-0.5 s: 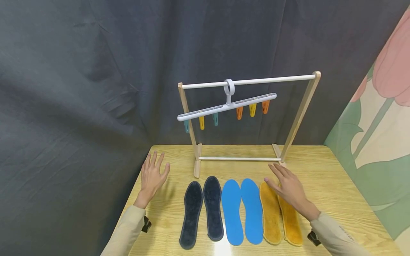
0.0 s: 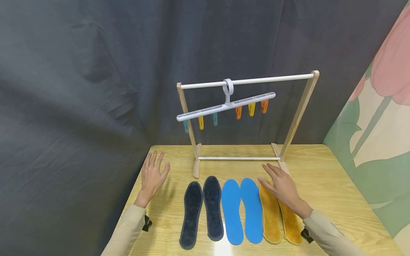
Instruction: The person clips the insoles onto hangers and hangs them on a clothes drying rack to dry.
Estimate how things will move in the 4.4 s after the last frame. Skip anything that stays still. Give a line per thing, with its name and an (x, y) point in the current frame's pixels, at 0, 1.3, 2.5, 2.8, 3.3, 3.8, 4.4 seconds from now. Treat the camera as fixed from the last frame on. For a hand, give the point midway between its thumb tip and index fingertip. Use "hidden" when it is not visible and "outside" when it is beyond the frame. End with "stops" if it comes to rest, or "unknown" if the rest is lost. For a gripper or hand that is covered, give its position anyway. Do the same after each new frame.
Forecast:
left hand: (170, 158) (171, 156) (175, 151) (175, 150) (177, 146) (180, 144) (182, 141)
right hand: (266, 173) (249, 179) (237, 184) (233, 185) (226, 188) (217, 191) (213, 193)

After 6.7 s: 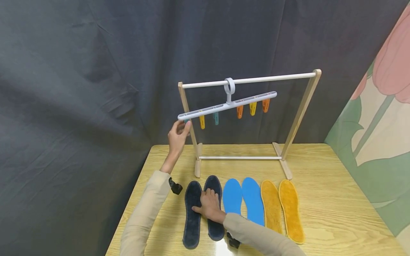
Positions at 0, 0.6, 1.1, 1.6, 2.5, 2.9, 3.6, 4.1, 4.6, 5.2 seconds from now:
dark navy plush insole: (193, 215) (193, 215) (196, 215) (197, 215) (197, 212) (199, 210) (198, 193) (198, 181) (196, 173) (198, 167)
right hand: (202, 204) (203, 205) (204, 205) (203, 205) (200, 197) (202, 191) (203, 178) (205, 168) (206, 160) (207, 155)

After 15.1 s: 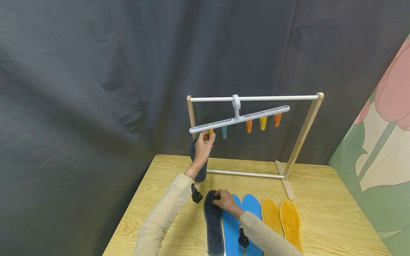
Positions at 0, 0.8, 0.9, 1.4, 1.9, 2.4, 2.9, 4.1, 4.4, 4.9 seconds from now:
dark navy plush insole: (214, 223) (214, 223) (214, 223) (214, 223) (214, 222) (214, 222) (213, 221) (216, 217) (215, 213) (216, 206)
right hand: (219, 198) (220, 200) (221, 200) (222, 197) (222, 195) (220, 193) (219, 191) (217, 186) (217, 181) (218, 176)

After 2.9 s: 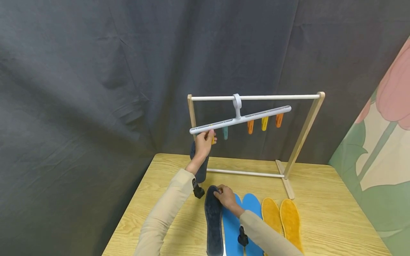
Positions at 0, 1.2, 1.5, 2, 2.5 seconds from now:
dark navy plush insole: (214, 220) (216, 217) (215, 212) (216, 205) (215, 198)
right hand: (219, 190) (217, 186) (217, 181) (218, 175) (219, 170)

